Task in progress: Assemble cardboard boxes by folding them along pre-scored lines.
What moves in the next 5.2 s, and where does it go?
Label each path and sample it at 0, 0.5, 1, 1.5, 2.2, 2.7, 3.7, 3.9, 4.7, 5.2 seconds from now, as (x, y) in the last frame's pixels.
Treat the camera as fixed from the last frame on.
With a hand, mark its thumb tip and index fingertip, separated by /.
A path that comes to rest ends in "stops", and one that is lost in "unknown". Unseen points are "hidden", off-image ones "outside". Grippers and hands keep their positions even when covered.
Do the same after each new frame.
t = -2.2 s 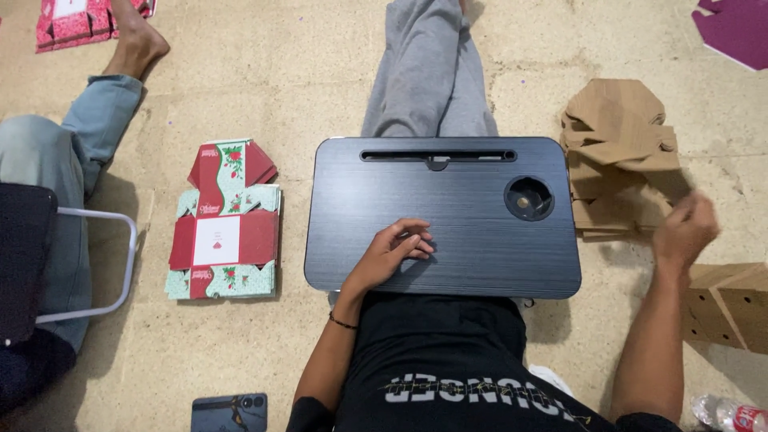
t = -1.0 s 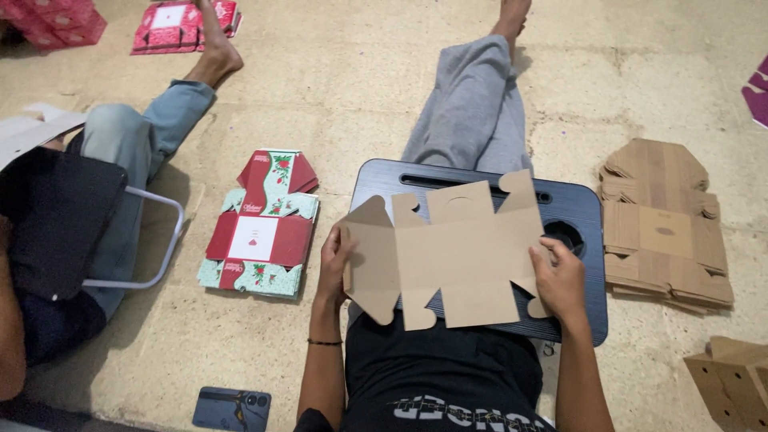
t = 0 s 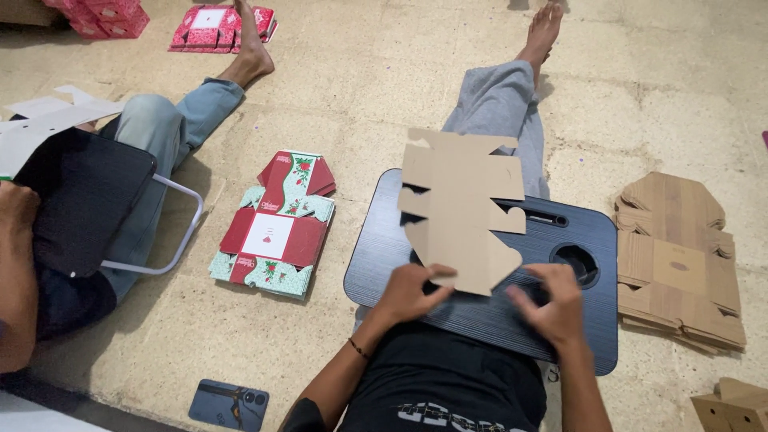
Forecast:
brown wood-grain cardboard box blank: (462, 210) (477, 209) (485, 216) stops
left hand: (452, 288)/(459, 274) (456, 287)/(456, 274) (451, 291)/(437, 276) (457, 294)/(451, 280) (443, 289)/(444, 275) (459, 296)/(452, 261) (456, 296)/(451, 265) (458, 296)/(451, 263) (452, 293)/(449, 265) (454, 306)/(449, 281)
right hand: (509, 288)/(520, 270) (475, 289)/(476, 291) (465, 292)/(472, 298) (462, 294)/(468, 286) (491, 310)/(494, 298) (475, 304)/(487, 291) (465, 304)/(477, 285) (462, 302)/(477, 282) (478, 305)/(489, 291) (470, 310)/(474, 307)

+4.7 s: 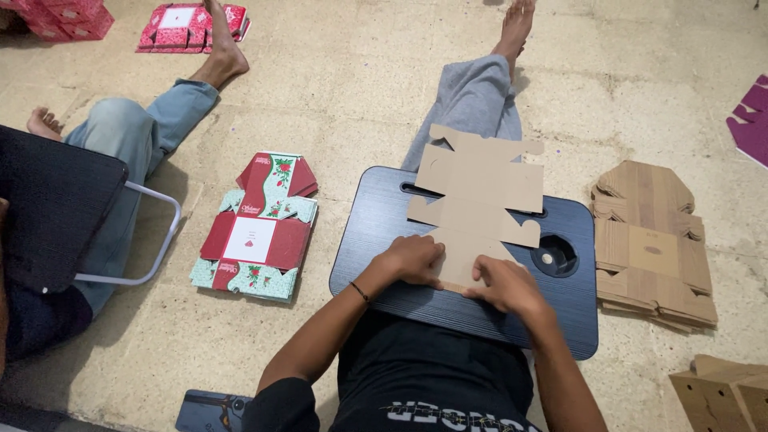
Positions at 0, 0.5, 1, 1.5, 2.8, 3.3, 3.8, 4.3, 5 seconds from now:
brown wood-grain cardboard box blank: (476, 206) (471, 209) (468, 219) (462, 239) (462, 247) stops
left hand: (440, 286)/(437, 258) (443, 299)/(437, 274) (451, 297)/(453, 292) (444, 247)/(438, 245) (449, 313)/(451, 252) (436, 313)/(440, 248) (433, 313)/(435, 249) (442, 313)/(447, 251) (446, 314)/(450, 253)
right hand: (466, 296)/(477, 281) (459, 302)/(463, 299) (459, 313)/(459, 295) (467, 247)/(472, 249) (461, 315)/(472, 254) (464, 318)/(472, 253) (466, 320)/(471, 255) (458, 318)/(465, 257) (464, 320)/(463, 253)

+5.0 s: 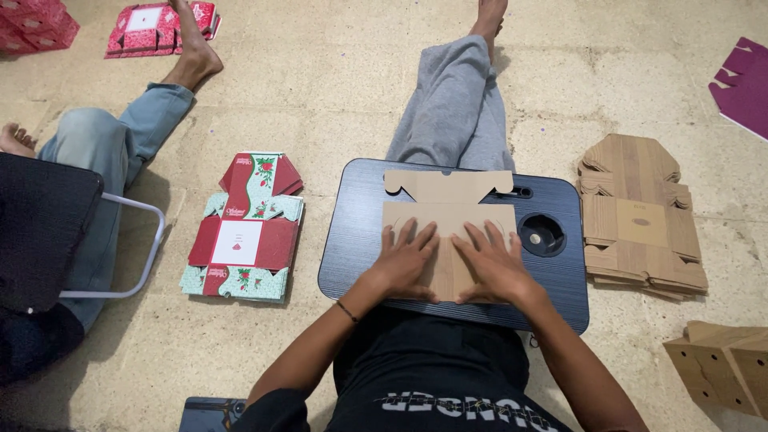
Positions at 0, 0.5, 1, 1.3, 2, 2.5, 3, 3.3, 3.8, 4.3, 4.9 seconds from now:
brown wood-grain cardboard box blank: (448, 234) (449, 234) (450, 233) (450, 234) (447, 232) (447, 234) (457, 238) (447, 237) (402, 213) (419, 202) (410, 219)
left hand: (438, 302)/(438, 240) (433, 303)/(434, 238) (441, 303)/(443, 239) (439, 303)/(439, 237) (443, 302)/(443, 237) (423, 303)/(430, 238) (441, 303)/(433, 235) (412, 251)/(382, 220) (379, 233)/(368, 204) (379, 225)/(382, 222) (396, 249)/(373, 212)
right hand: (457, 305)/(452, 239) (463, 306)/(466, 241) (456, 305)/(457, 240) (456, 305)/(459, 239) (440, 302)/(447, 238) (466, 305)/(467, 242) (444, 293)/(456, 238) (461, 227)/(461, 237) (411, 199)/(400, 206) (441, 189)/(434, 194) (430, 197)/(416, 197)

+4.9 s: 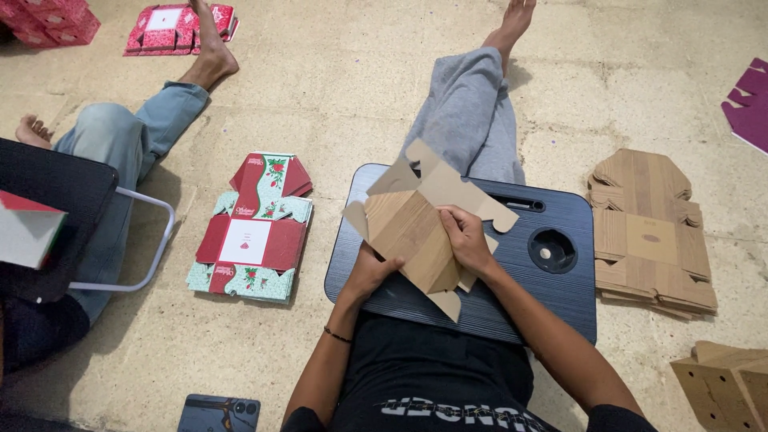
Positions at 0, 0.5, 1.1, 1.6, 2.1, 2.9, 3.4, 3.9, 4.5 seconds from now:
brown wood-grain cardboard box blank: (422, 228) (429, 221) (446, 216) (432, 221) (429, 210) (454, 162) (474, 146) stops
left hand: (407, 258)/(384, 220) (411, 266)/(393, 220) (398, 237)/(400, 241) (414, 257)/(371, 211) (399, 236)/(374, 220) (413, 171)/(413, 175) (433, 164)/(432, 162) (454, 185)/(452, 179) (453, 177)/(462, 191)
right hand: (444, 208)/(429, 207) (428, 224)/(430, 213) (462, 198)/(466, 189) (450, 209)/(443, 205) (459, 230)/(469, 203) (466, 210)/(451, 211) (461, 198)/(465, 195) (472, 188)/(463, 207) (477, 183)/(462, 205)

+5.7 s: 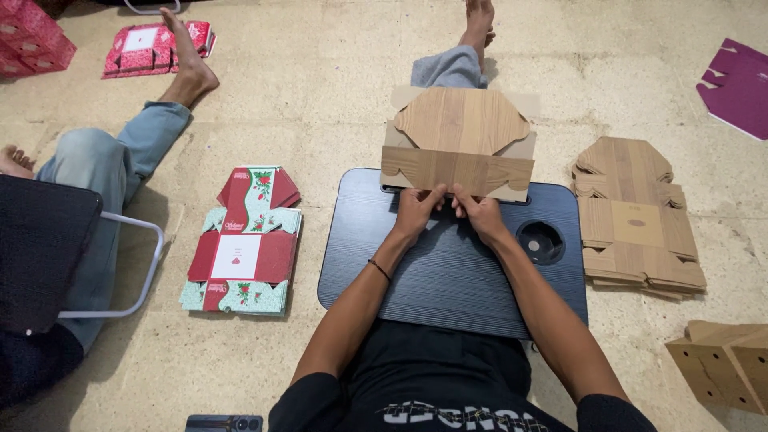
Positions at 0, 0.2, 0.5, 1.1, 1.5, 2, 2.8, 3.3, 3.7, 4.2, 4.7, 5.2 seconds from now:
brown wood-grain cardboard box blank: (461, 144) (465, 151) (460, 138) (450, 175) (447, 186) (453, 181) (451, 201) (448, 202) (445, 199) (434, 203) (413, 214) (408, 218)
left hand: (448, 183)/(446, 203) (448, 187)/(446, 203) (427, 175)/(438, 191) (411, 172)/(412, 194) (412, 184)/(405, 204) (428, 181)/(397, 151) (416, 178)/(405, 161) (430, 192)/(417, 174) (470, 229)/(435, 179) (385, 201)/(370, 183) outside (508, 337)/(633, 422)
right hand: (454, 187)/(453, 205) (451, 189)/(448, 206) (460, 181)/(450, 199) (484, 179)/(496, 167) (466, 184)/(487, 164) (460, 191)/(462, 183) (502, 191)/(500, 173) (457, 201)/(479, 180) (465, 205)/(485, 166) (456, 204)/(469, 186) (458, 207)/(466, 197) (462, 207)/(465, 202)

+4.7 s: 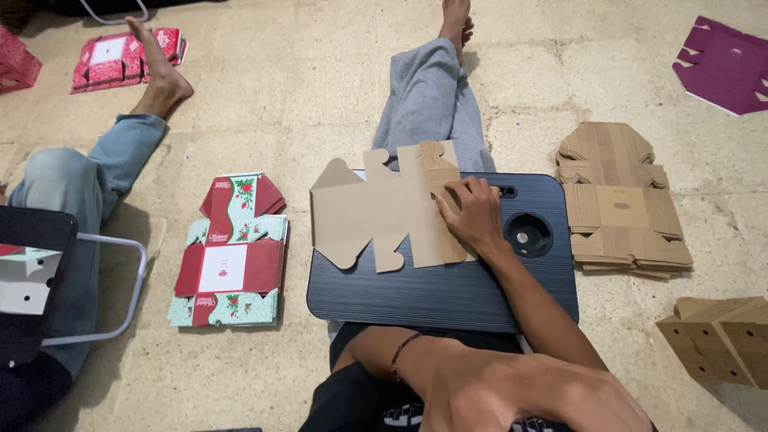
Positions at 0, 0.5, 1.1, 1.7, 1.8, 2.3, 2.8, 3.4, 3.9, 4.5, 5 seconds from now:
brown wood-grain cardboard box blank: (396, 208) (391, 212) (390, 212) (387, 214) (387, 214) (382, 213) (381, 218) (381, 222) (381, 230) (386, 236) (387, 235)
left hand: outside/(555, 427) (475, 328)/(597, 402) (590, 377)/(595, 350) (460, 232)/(454, 203) (454, 242)/(451, 209) (440, 236)/(438, 207) (441, 237)/(437, 208) (443, 248)/(437, 214) (445, 258)/(439, 225) (449, 263)/(438, 229) (429, 237)/(407, 212)
right hand: (440, 198)/(447, 187) (444, 197)/(446, 192) (444, 198)/(446, 191) (454, 206)/(450, 187) (454, 212)/(449, 186) (442, 203)/(451, 178) (442, 188)/(456, 182) (441, 240)/(450, 191) (453, 230)/(462, 196) (425, 216)/(444, 189) (437, 219)/(447, 170)

